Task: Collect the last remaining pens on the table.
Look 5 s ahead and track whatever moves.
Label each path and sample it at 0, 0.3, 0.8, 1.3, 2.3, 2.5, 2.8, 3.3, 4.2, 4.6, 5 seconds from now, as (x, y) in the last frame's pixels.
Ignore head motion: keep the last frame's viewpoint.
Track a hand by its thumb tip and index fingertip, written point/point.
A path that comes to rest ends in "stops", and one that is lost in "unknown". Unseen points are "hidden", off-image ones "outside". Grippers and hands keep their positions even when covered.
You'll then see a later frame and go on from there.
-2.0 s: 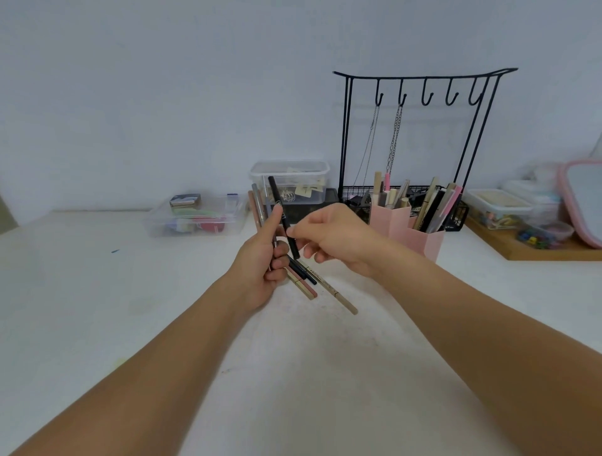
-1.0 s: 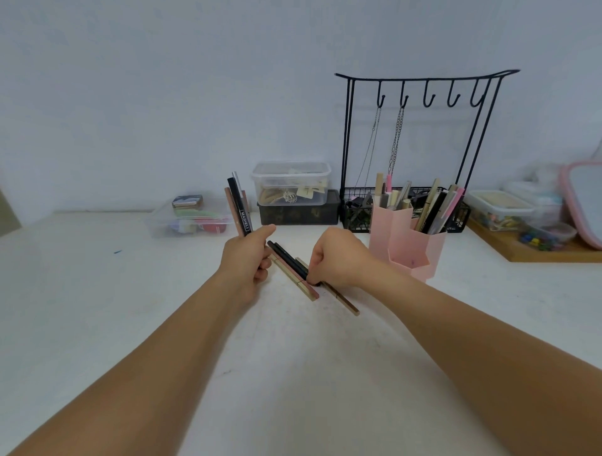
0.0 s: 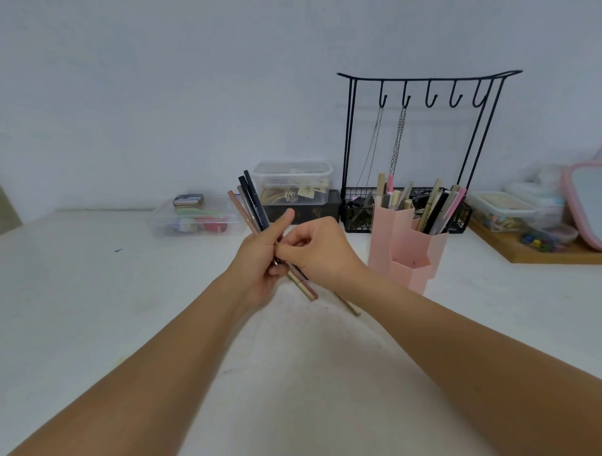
bunch of black and rose-gold pens: (256, 217) (258, 219) (245, 217) (246, 218) (255, 218) (254, 219) (264, 224) (279, 221) (254, 214) (261, 223) (263, 224)
slim black pen: (300, 272) (296, 267) (292, 262) (279, 216) hidden hidden hidden hidden hidden hidden hidden
gold pen: (342, 300) (342, 300) (342, 300) (342, 300) (342, 300) (331, 283) (319, 259) (294, 226) (265, 205) (266, 213) (262, 214)
rose-pink pen: (300, 279) (300, 279) (300, 279) (300, 279) (300, 279) (300, 279) (300, 279) (300, 279) (300, 279) (303, 274) (299, 225)
left hand: (296, 214)/(295, 237) (290, 215)/(291, 243) (274, 227)/(260, 242) (273, 205)/(274, 236) (290, 222)/(271, 240) (290, 214)/(273, 239) (290, 226)/(287, 241) (312, 223)/(303, 244) (282, 209)/(272, 230) (288, 229)/(277, 241) (286, 223)/(281, 242)
right hand: (282, 252)/(279, 260) (282, 265)/(279, 268) (302, 272)/(311, 276) (291, 237)/(291, 244) (316, 262)/(334, 265) (319, 276)/(337, 273) (312, 248)/(324, 262) (294, 219)/(296, 231) (288, 265)/(300, 270) (313, 286)/(326, 288) (300, 239)/(304, 249)

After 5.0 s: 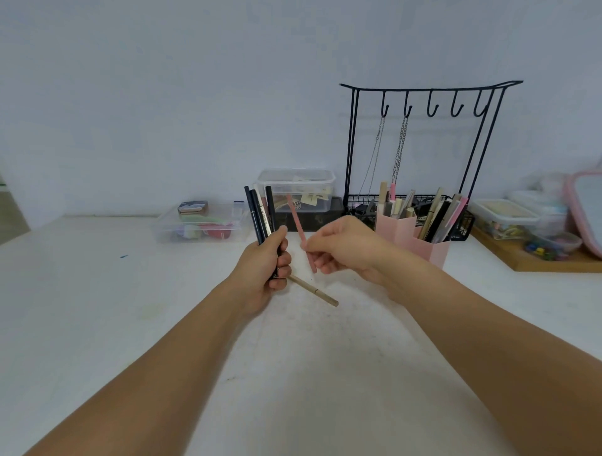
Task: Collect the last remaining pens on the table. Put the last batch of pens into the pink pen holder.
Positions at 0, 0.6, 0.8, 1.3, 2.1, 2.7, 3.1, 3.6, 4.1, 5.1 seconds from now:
bunch of black and rose-gold pens: (266, 231) (274, 234) (276, 234) (273, 233) (269, 232) (278, 238) (283, 239) (288, 239) (324, 239) (432, 227)
gold pen: (266, 224) (276, 217) (279, 221) hidden hidden hidden hidden hidden hidden hidden
rose-pink pen: (302, 234) (287, 236) (287, 238) hidden hidden hidden hidden hidden hidden hidden
pale gold pen: (311, 289) (311, 289) (311, 289) (311, 289) (303, 237) (295, 231) (297, 236) (297, 230) hidden hidden
left hand: (289, 230)/(284, 249) (282, 215)/(299, 260) (289, 217)/(301, 262) (296, 243)/(300, 258) (291, 226)/(292, 247) (295, 228)/(314, 255) (300, 226)/(314, 262) (314, 236)/(307, 256) (325, 278)/(319, 281) (374, 255)/(357, 236)
right hand: (303, 246)/(307, 257) (287, 253)/(295, 265) (289, 256)/(294, 265) (297, 256)/(293, 260) (303, 242)/(303, 251) (297, 245)/(298, 251) (298, 251)/(302, 260) (308, 243)/(302, 237) (293, 218)/(296, 220) (429, 179)/(423, 211)

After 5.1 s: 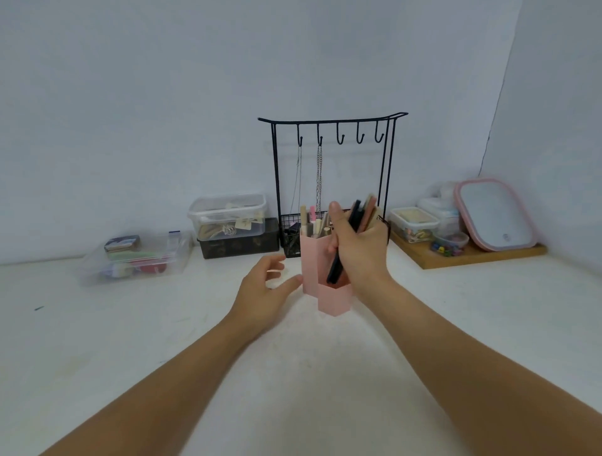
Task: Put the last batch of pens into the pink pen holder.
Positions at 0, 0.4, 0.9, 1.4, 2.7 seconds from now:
bunch of black and rose-gold pens: (349, 242) (334, 248) (318, 263) (320, 261) (325, 235)
pink pen holder: (323, 273) (323, 273) (323, 273) (323, 273) (303, 253)
left hand: (301, 273)/(287, 256) (305, 274)/(305, 253) (290, 277)/(284, 255) (296, 270)/(283, 244) (295, 270)/(288, 238)
right hand: (334, 203)/(335, 230) (311, 215)/(320, 249) (300, 223)/(313, 214) (308, 221)/(315, 201) (302, 273)/(316, 238)

